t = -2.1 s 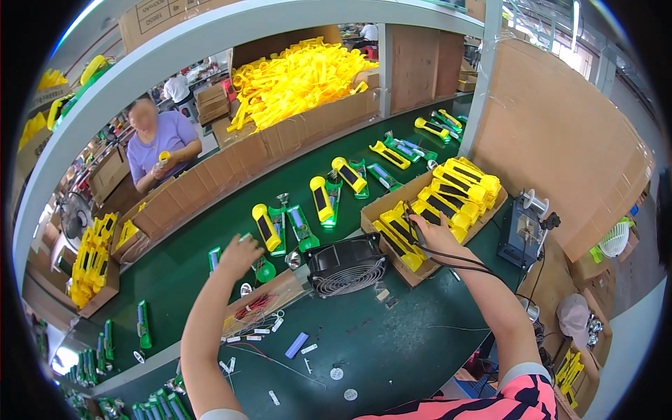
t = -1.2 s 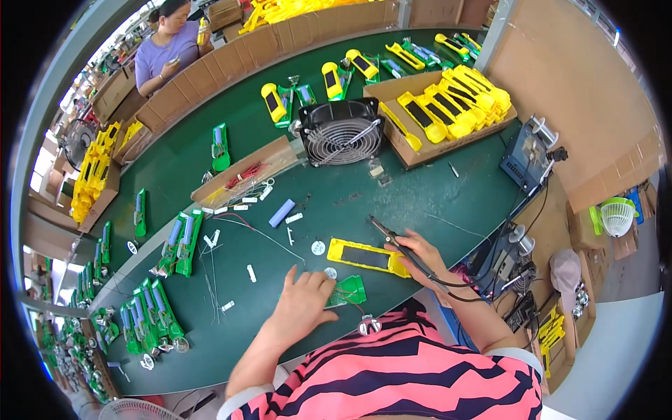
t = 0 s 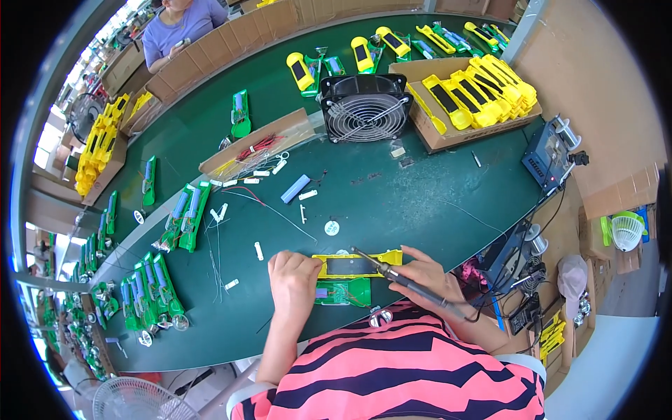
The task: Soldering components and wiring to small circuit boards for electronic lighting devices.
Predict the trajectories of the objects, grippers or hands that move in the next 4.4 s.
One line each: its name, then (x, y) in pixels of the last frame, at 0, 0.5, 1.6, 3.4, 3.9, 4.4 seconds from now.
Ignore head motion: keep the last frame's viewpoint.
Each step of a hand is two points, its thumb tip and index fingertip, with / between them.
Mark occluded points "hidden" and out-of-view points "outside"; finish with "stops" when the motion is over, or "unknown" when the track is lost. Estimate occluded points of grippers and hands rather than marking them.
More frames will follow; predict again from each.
soldering iron: (404, 281) (388, 254) (410, 267) (382, 255) (394, 255) (411, 275)
right hand: (389, 284)/(391, 269) (374, 261)/(373, 253) (399, 277)/(403, 255) (367, 263)/(367, 254) (379, 263)/(378, 253) (394, 279)/(398, 265)

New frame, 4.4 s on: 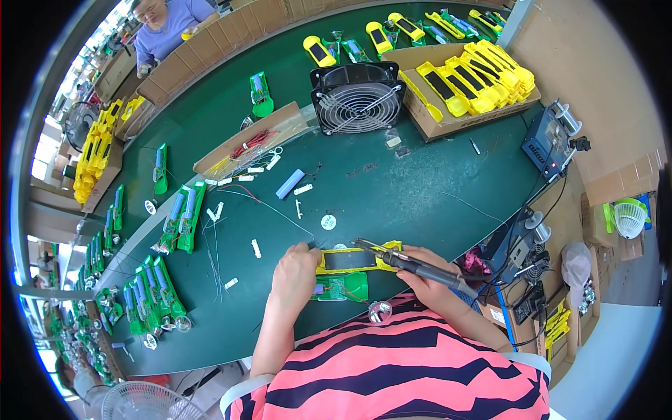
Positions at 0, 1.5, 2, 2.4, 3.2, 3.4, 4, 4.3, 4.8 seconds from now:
soldering iron: (412, 267) (385, 251) (404, 258) (411, 261) (411, 258) (410, 257) (406, 255) (404, 241) (396, 243)
yellow cover with solar panel: (354, 259) (346, 260) (350, 260) (353, 259) (354, 258) (352, 258) (325, 259) stops
right hand: (395, 272)/(399, 257) (368, 259)/(366, 250) (391, 264)/(391, 251) (398, 278)/(397, 250) (399, 273)/(400, 244) (399, 272)/(399, 244) (387, 262)/(388, 245) (394, 250)/(391, 240) (383, 253)/(381, 243)

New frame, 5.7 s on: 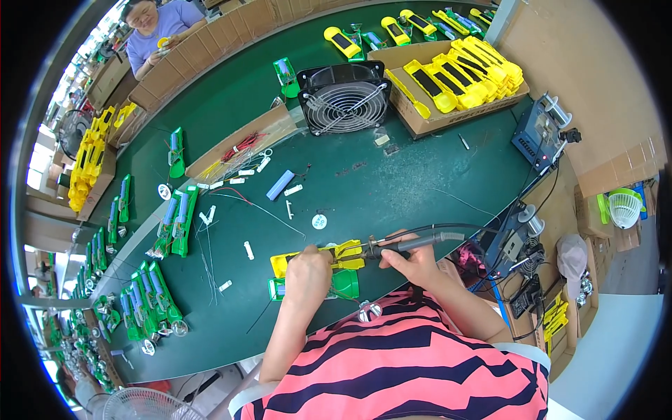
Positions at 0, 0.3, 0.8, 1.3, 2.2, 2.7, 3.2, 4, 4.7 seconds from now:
soldering iron: (395, 248) (390, 239) (400, 240) (363, 273) (416, 272) (412, 269) (411, 270) (417, 272) (420, 271)
green flashlight housing with circuit board: (315, 287) (315, 287) (315, 287) (319, 286) (336, 261) stops
yellow cover with solar panel: (316, 258) (318, 258) (318, 257) (317, 258) (331, 233) stops
left hand: (324, 262)/(326, 260) (326, 263)/(327, 262) (325, 261)/(327, 261) (326, 263)/(326, 260) (344, 271)/(341, 267) (339, 271)/(336, 269) (337, 272)/(335, 269) (341, 271)/(334, 270) (340, 278)/(344, 270)
right hand: (382, 254)/(380, 245) (377, 250)/(373, 241) (383, 251)/(379, 241) (354, 300)/(350, 255) (401, 274)/(402, 262) (403, 269)/(406, 260) (398, 271)/(402, 262) (403, 276)/(407, 266) (407, 273)/(409, 263)

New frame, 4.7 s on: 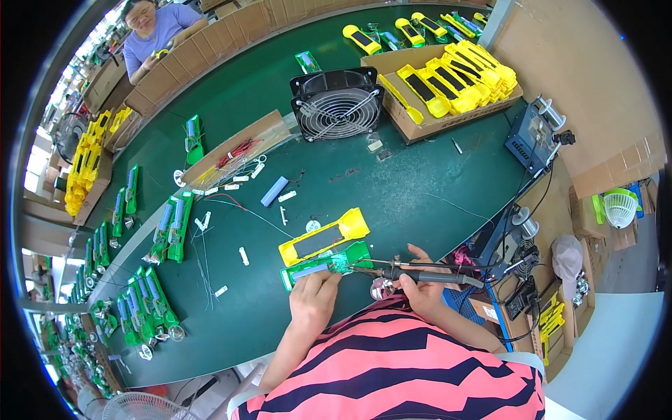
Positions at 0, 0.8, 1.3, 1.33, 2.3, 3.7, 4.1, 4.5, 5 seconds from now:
soldering iron: (412, 275) (413, 274) (423, 266) (424, 266) (522, 153) (474, 94) (495, 84) (391, 222) (391, 230)
green flashlight housing with circuit board: (327, 266) (327, 266) (327, 266) (327, 266) (348, 240) (273, 73) stops
yellow cover with solar panel: (322, 238) (322, 238) (322, 238) (322, 238) (327, 229) (264, 66) stops
green flashlight housing with circuit board: (193, 141) (193, 141) (193, 141) (193, 141) (193, 141) (198, 134) (337, 271) (325, 284) (312, 288)
yellow cover with solar panel: hidden hidden hidden hidden hidden (478, 75) (464, 48) (359, 218) (354, 221)
left hand: (333, 282)/(336, 275) (334, 283)/(335, 278) (336, 282)/(335, 277) (336, 282)/(336, 277) (308, 261)/(294, 245) (192, 152)/(190, 127) (319, 292)/(315, 259) (324, 267)/(314, 254) (327, 291)/(328, 286)
right hand: (398, 277)/(400, 267) (387, 279)/(395, 266) (403, 270)/(408, 256) (405, 268)/(410, 254) (503, 131)/(510, 120) (452, 92)/(462, 64) (467, 74)/(490, 60) (386, 229)/(389, 204) (387, 241)/(387, 219)

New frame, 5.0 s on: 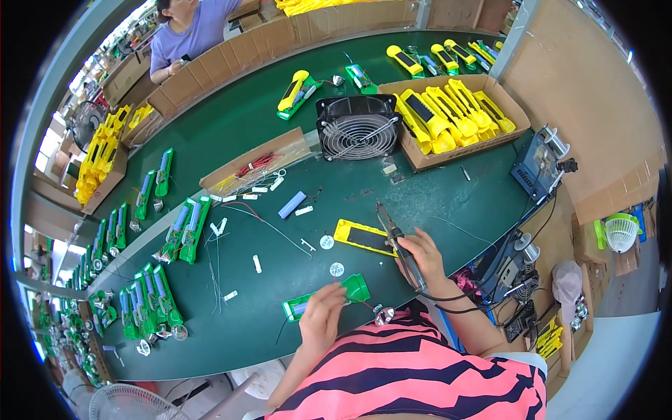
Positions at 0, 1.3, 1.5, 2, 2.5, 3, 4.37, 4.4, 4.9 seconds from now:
soldering iron: (402, 250) (384, 267) (384, 267) (390, 268) (403, 269) (403, 266) (390, 250) (389, 251) (398, 252)
yellow cover with solar panel: (369, 239) (348, 280) (347, 280) (348, 280) (351, 278) (354, 277) (326, 280) stops
left hand: (339, 303)/(340, 298) (322, 287)/(323, 286) (320, 288)/(321, 286) (318, 287)/(319, 287) (318, 287)/(319, 286) (336, 295)/(336, 289) (333, 284)/(334, 282) stops
right hand: (397, 260)/(399, 239) (375, 271)/(375, 265) (374, 272)/(374, 267) (378, 273)/(378, 268) (393, 277)/(394, 260) (393, 287)/(390, 259) (378, 262)/(375, 252) (378, 263)/(375, 254) (388, 262)/(383, 254)

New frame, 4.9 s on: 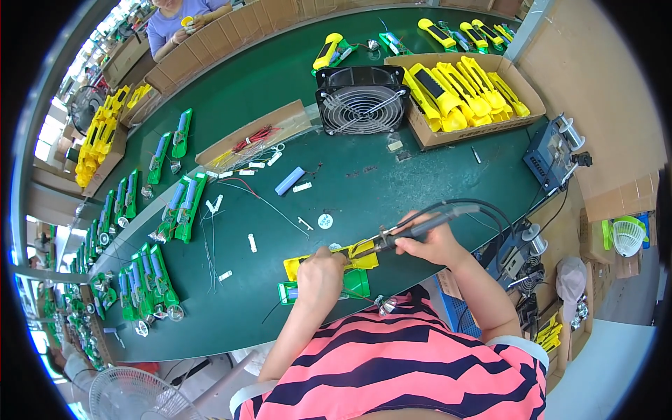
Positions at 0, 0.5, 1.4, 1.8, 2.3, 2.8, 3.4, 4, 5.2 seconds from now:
soldering iron: (407, 234) (370, 272) (414, 274) (413, 282) (409, 281) (419, 277) (415, 282) (415, 280) (409, 277)
green flashlight housing with circuit board: (326, 288) (326, 288) (332, 266) stops
yellow cover with solar panel: (331, 260) (328, 259) (334, 234) stops
left hand: (337, 266)/(339, 263) (338, 265)/(338, 262) (343, 272)/(341, 269) (335, 275)/(333, 274) (334, 277)/(333, 275) (334, 275)/(332, 274) (334, 286)/(323, 288) (333, 288)/(340, 274) (336, 284)/(340, 274)
right hand: (397, 244)/(392, 236) (363, 302)/(365, 258) (396, 276)/(401, 262) (400, 281)/(406, 270) (395, 280)/(401, 272) (403, 277)/(409, 267) (401, 282)/(406, 275) (404, 277)/(407, 272) (396, 278)/(400, 271)

